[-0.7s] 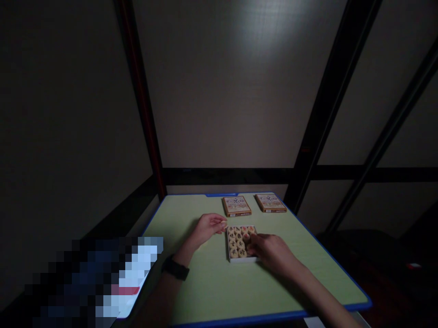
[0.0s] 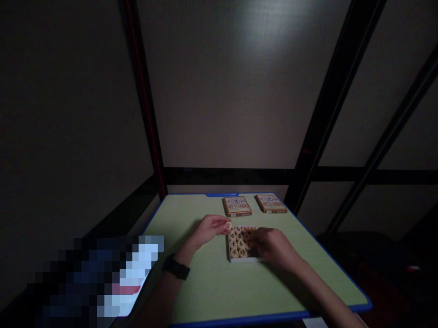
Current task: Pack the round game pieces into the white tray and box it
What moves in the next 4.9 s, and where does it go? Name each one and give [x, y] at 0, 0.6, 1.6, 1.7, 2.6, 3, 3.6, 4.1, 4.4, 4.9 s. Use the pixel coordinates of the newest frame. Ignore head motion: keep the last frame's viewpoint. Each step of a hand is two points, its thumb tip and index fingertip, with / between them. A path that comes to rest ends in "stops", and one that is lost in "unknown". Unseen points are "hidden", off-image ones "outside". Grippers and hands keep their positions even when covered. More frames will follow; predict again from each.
round wooden game piece: [229, 225] [243, 233] hidden hidden hidden hidden hidden hidden hidden hidden
round wooden game piece: hidden hidden hidden [202, 233] [202, 233] [202, 233] [202, 233] [201, 232] [206, 215] [215, 213]
left hand: [232, 227]/[230, 224] [234, 230]/[233, 228] [224, 215]/[222, 215] [215, 211]/[214, 212] [205, 223]/[207, 226] [204, 220]/[207, 226] [194, 214]/[196, 219] [192, 213]/[194, 217] [205, 207]/[207, 211] [215, 209]/[217, 212]
right hand: [256, 242]/[251, 246] [247, 237]/[242, 235] [254, 247]/[247, 241] [253, 244]/[246, 238] [217, 227]/[215, 229] [218, 229]/[215, 230] [207, 227]/[200, 227] [203, 235]/[199, 233] [207, 218]/[203, 213] [223, 214]/[218, 205]

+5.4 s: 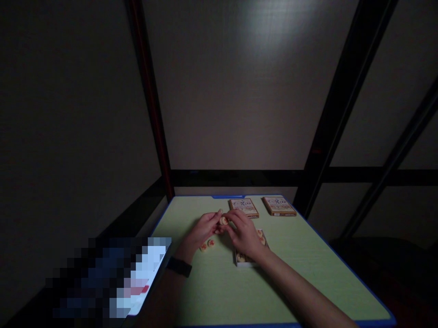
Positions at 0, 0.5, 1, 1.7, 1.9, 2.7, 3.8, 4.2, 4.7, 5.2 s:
round wooden game piece: [203, 247] [203, 247] [203, 247] [203, 247] [203, 247] [203, 247] [204, 243] [208, 242] stops
left hand: [223, 211]/[225, 220] [224, 210]/[223, 222] [226, 217]/[225, 221] [225, 217]/[226, 221] [223, 212]/[228, 220] [221, 209]/[224, 214] [204, 251]/[206, 237] [204, 249]/[205, 240] [204, 239]/[206, 235] [206, 248]/[210, 238]
right hand: [225, 224]/[221, 219] [223, 225]/[220, 220] [223, 225]/[223, 217] [225, 225]/[221, 217] [234, 223]/[230, 214] [267, 247]/[261, 245] [225, 238]/[218, 234] [221, 232]/[218, 234] [220, 243]/[213, 243] [221, 239]/[215, 235]

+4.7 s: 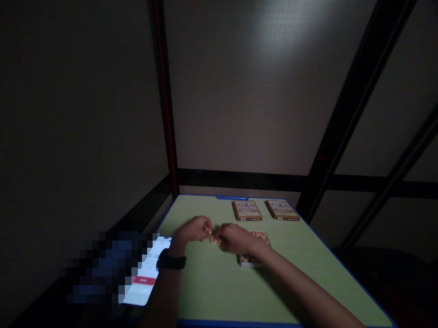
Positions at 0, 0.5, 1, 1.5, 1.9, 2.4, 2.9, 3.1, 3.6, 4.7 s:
round wooden game piece: [213, 240] [213, 238] [215, 236] [220, 234] [231, 231] [252, 233] [273, 235] [270, 247] hidden hidden
round wooden game piece: [208, 231] hidden hidden hidden hidden hidden [241, 239] stops
left hand: [209, 238]/[211, 234] [210, 247]/[213, 237] [214, 247]/[216, 238] [219, 240]/[218, 238] [231, 238]/[229, 229] [242, 249]/[240, 234] stops
right hand: [224, 242]/[216, 243] [225, 238]/[219, 234] [227, 240]/[221, 236] [225, 238]/[213, 233] [233, 234]/[225, 230] [248, 244]/[238, 239] [273, 239]/[270, 236] [269, 251]/[268, 246] [258, 262]/[263, 257] [261, 266]/[260, 257]

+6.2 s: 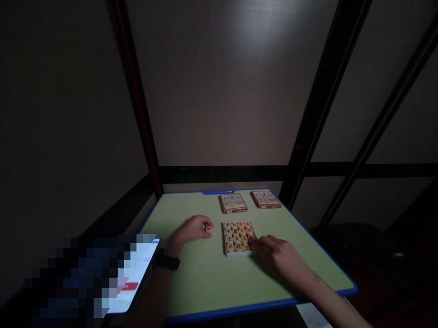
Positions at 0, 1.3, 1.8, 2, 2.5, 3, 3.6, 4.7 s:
round wooden game piece: [209, 230] [216, 224] [221, 229] [222, 230] [227, 236] [247, 247] hidden hidden
left hand: [210, 236]/[212, 231] [220, 232]/[217, 225] [225, 236]/[221, 226] [226, 238]/[222, 225] [229, 241]/[229, 229] [231, 236]/[229, 227] [232, 240]/[230, 228] [234, 243]/[234, 231]
right hand: [258, 250]/[251, 246] [227, 236]/[221, 230] [220, 232]/[216, 227] [220, 233]/[217, 230] [225, 240]/[221, 239] [246, 246]/[242, 247] [248, 246]/[243, 242] [235, 245]/[229, 237]

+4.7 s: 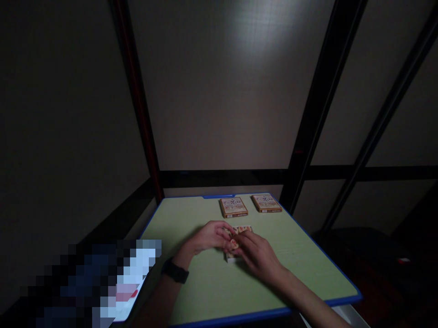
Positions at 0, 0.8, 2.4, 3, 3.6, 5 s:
printed box lid: [266, 203] [266, 203] [268, 200] [239, 229] [238, 238] [233, 198]
left hand: [234, 249]/[234, 235] [230, 224]/[225, 222] [224, 268]/[225, 227] [221, 220]/[222, 226] [230, 265]/[231, 232] [229, 203]/[227, 205]
right hand: [236, 251]/[230, 242] [252, 255]/[253, 246] [261, 206]/[263, 199] [223, 244]/[229, 233] [250, 241]/[248, 237] [239, 198]/[241, 201]

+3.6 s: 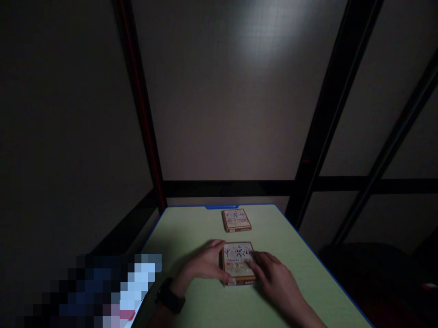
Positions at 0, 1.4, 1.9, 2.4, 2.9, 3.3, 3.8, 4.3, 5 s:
printed box lid: [239, 261] [236, 212] [237, 216] [239, 246] [237, 244] [232, 231] [231, 231] [231, 230] [232, 234]
printed game box: [236, 220] [236, 220] [236, 220] [244, 267] [239, 266] [233, 250] [233, 250] [230, 248] [234, 254]
left hand: [231, 287]/[233, 249] [231, 216]/[229, 217] [227, 226]/[230, 219] [224, 260]/[225, 243] [225, 269]/[222, 245] [222, 248]/[219, 233] [221, 249]/[220, 226] [222, 250]/[220, 227] [223, 250]/[220, 233]
right hand: [253, 262]/[250, 256] [242, 211]/[244, 214] [246, 216]/[245, 218] [251, 249]/[249, 248] [246, 267]/[246, 236] [239, 250]/[242, 223] [239, 249]/[241, 226] [239, 249]/[241, 226] [239, 248]/[237, 233]

